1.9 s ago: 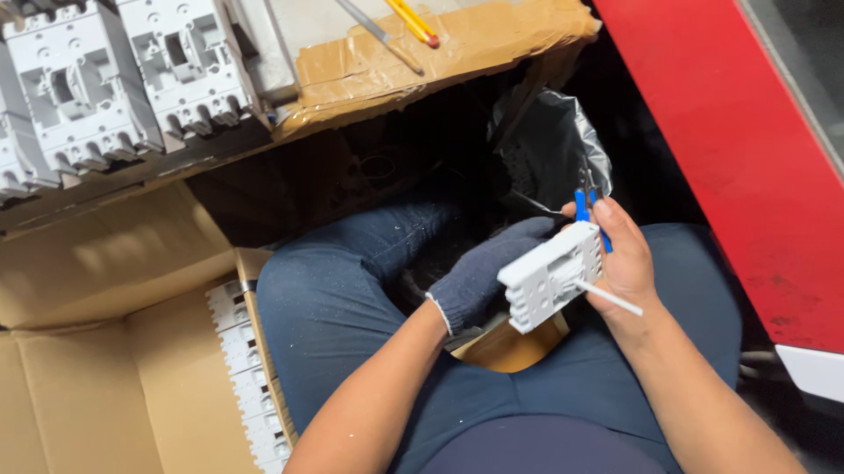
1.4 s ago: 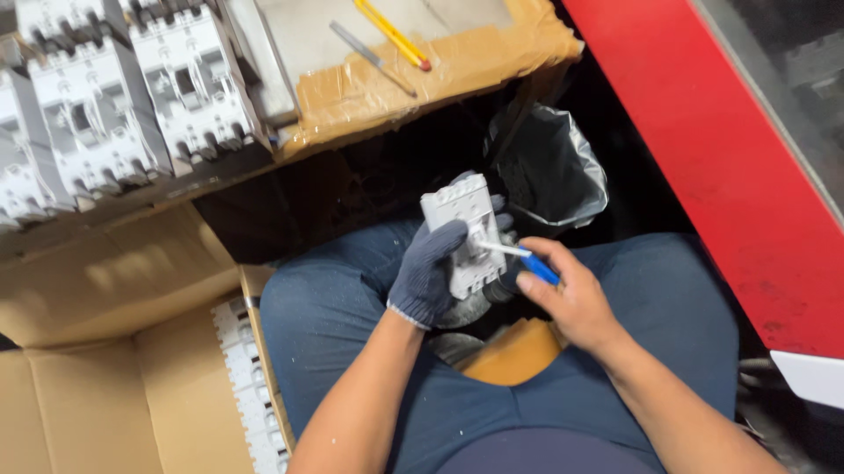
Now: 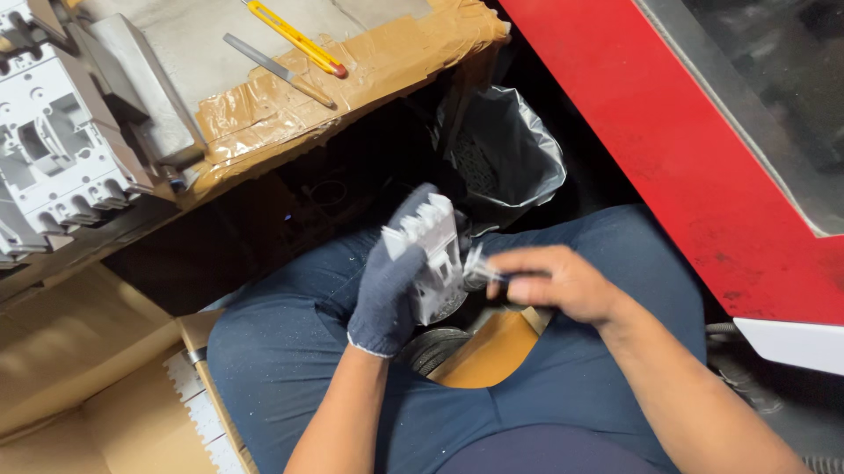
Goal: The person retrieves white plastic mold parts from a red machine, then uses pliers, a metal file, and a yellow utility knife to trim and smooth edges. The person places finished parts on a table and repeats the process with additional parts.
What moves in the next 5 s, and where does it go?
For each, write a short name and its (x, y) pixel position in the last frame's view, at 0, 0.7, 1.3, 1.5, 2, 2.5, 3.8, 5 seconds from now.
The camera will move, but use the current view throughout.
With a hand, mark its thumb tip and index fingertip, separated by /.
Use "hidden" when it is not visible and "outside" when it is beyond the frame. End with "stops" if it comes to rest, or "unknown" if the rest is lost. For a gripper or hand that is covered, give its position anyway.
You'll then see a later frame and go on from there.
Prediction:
white plastic molded housing: (430, 258) (426, 236) (429, 235) (435, 232) (276, 66) (303, 55) (296, 58) (275, 56)
blue-handled cutting pliers: (508, 276) (414, 29) outside stops
flat metal file: (278, 70) (278, 70) (278, 70) (273, 64) (446, 180) (371, 138) (427, 199) (428, 162)
left hand: (424, 252)/(429, 195) (440, 246)/(405, 196) (448, 257)/(410, 204) (451, 251)/(418, 200) (299, 78)/(284, 41) (322, 68)/(316, 33) (317, 67)/(308, 27) (276, 39)/outside
right hand: (509, 278)/(484, 260) (397, 52)/(414, 12) (305, 66)/(303, 37) (300, 78)/(289, 51) (454, 186)/(441, 199) (388, 147)/(381, 171) (440, 207)/(435, 224) (442, 178)/(426, 199)

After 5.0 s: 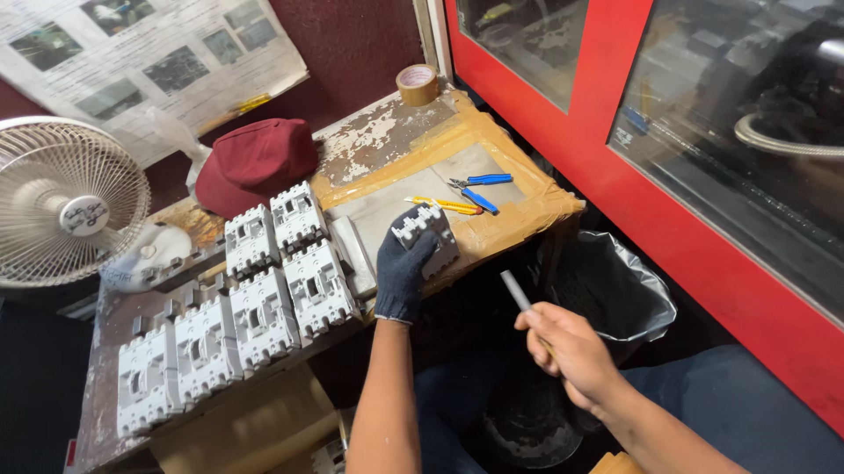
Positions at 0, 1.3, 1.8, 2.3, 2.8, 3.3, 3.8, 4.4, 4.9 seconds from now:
white plastic molded housing: (427, 238) (432, 233) (435, 233) (513, 374) (499, 369) (492, 383) (512, 382) (566, 384) (516, 382)
flat metal file: (522, 303) (466, 275) (518, 337) (561, 344) (555, 320) (425, 239) stops
yellow utility knife: (447, 205) (447, 205) (447, 205) (447, 205) (447, 205) (434, 200) (565, 296) (609, 398) (563, 423)
left hand: (430, 231)/(425, 209) (438, 239)/(430, 221) (447, 238)/(431, 206) (499, 380)/(505, 356) (479, 364)/(486, 346) (476, 361)/(478, 351) (484, 353)/(500, 338) (518, 356)/(555, 361) (480, 359)/(515, 348)
right hand: (533, 315)/(521, 331) (463, 272)/(460, 289) (527, 344)/(523, 359) (567, 353)/(568, 369) (559, 339)/(553, 319) (438, 216)/(434, 203) (548, 305)/(538, 302) (591, 417)/(594, 398) (566, 431)/(561, 419)

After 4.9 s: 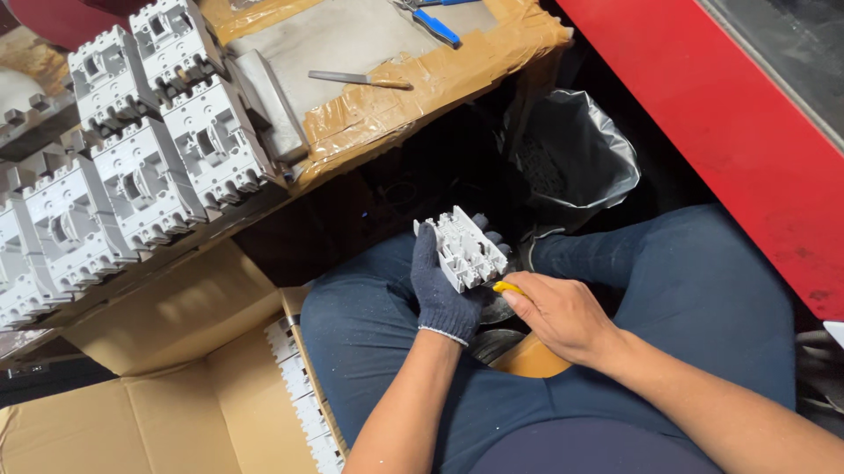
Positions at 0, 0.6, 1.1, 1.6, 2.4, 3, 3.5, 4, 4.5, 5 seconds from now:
white plastic molded housing: (462, 249) (465, 248) (446, 240) (442, 244) (438, 246) (440, 247) (456, 246) (461, 250) (461, 249) (475, 252)
yellow utility knife: (508, 287) (497, 290) (466, 330) (489, 311) (506, 271) (500, 267) (529, 268) (533, 268) (510, 280) (498, 272)
left hand: (422, 226)/(463, 213) (435, 226)/(464, 213) (423, 226)/(440, 207) (424, 239)/(431, 200) (396, 233)/(427, 205) (402, 233)/(429, 208) (429, 251)/(448, 198) (430, 254)/(447, 198) (431, 255)/(448, 203) (452, 265)/(456, 206)
right hand: (509, 295)/(505, 283) (498, 299)/(500, 293) (469, 338)/(471, 348) (485, 320)/(486, 307) (508, 281)/(509, 256) (505, 279)/(504, 259) (507, 279)/(503, 257) (540, 286)/(528, 254) (520, 296)/(513, 280) (502, 289)/(519, 291)

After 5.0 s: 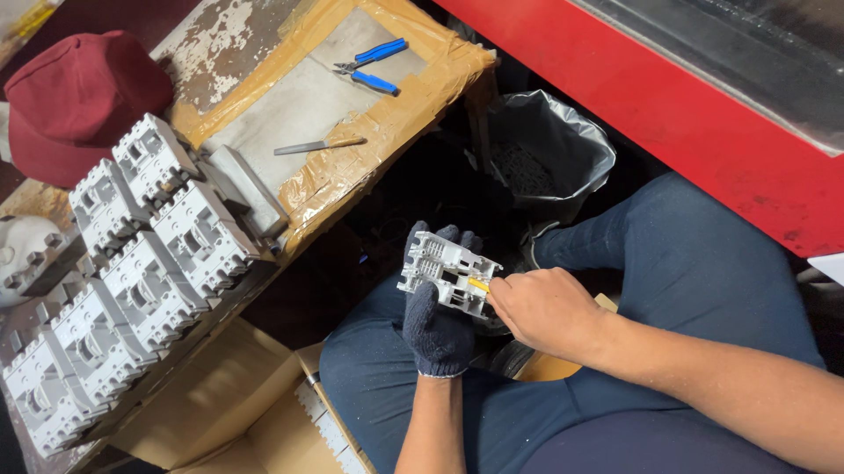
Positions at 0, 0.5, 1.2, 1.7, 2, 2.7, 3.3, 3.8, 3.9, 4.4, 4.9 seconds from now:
white plastic molded housing: (450, 274) (450, 281) (515, 320) (438, 279) (436, 278) (427, 281) (424, 277) (426, 281) (427, 280) (426, 279) (433, 288)
yellow utility knife: (481, 286) (489, 300) (539, 245) (489, 308) (486, 311) (500, 293) (497, 283) (496, 304) (494, 305) (499, 300) (540, 273)
left hand: (430, 292)/(424, 235) (416, 291)/(419, 232) (492, 290)/(520, 263) (395, 265)/(422, 234) (397, 266)/(418, 234) (385, 272)/(405, 235) (391, 273)/(400, 238) (387, 275)/(400, 233) (387, 274)/(401, 233) (389, 275)/(401, 231) (393, 298)/(402, 224)
right hand: (489, 301)/(507, 299) (504, 314)/(499, 300) (523, 281)/(518, 243) (494, 316)/(496, 311) (492, 315)/(493, 308) (509, 303)/(486, 279) (506, 290)/(488, 273) (501, 312)/(487, 293) (499, 312)/(485, 293) (501, 309)/(488, 300) (522, 286)/(505, 269)

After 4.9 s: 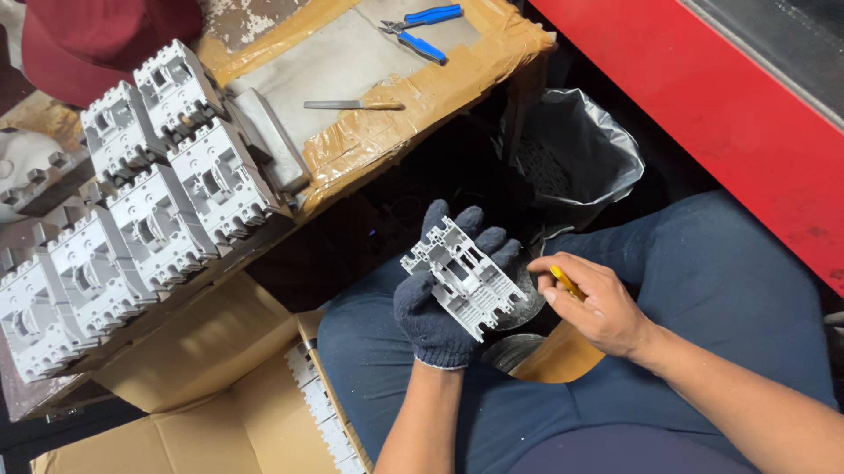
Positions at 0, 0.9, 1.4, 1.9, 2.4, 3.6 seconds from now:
white plastic molded housing: (463, 278) (182, 192) (50, 163) (73, 167) (72, 165) (50, 152)
yellow utility knife: (567, 282) (585, 269) (556, 282) (564, 289) (458, 162) (346, 52)
left hand: (422, 281)/(440, 206) (194, 180)/(118, 126) (32, 116)/(23, 110) (51, 105)/(61, 129) (47, 104)/(47, 128) (65, 176)/(18, 184)
right hand: (549, 292)/(533, 271) (553, 285)/(549, 254) (540, 295)/(538, 272) (549, 298)/(547, 274) (455, 187)/(446, 152) (588, 278)/(586, 258)

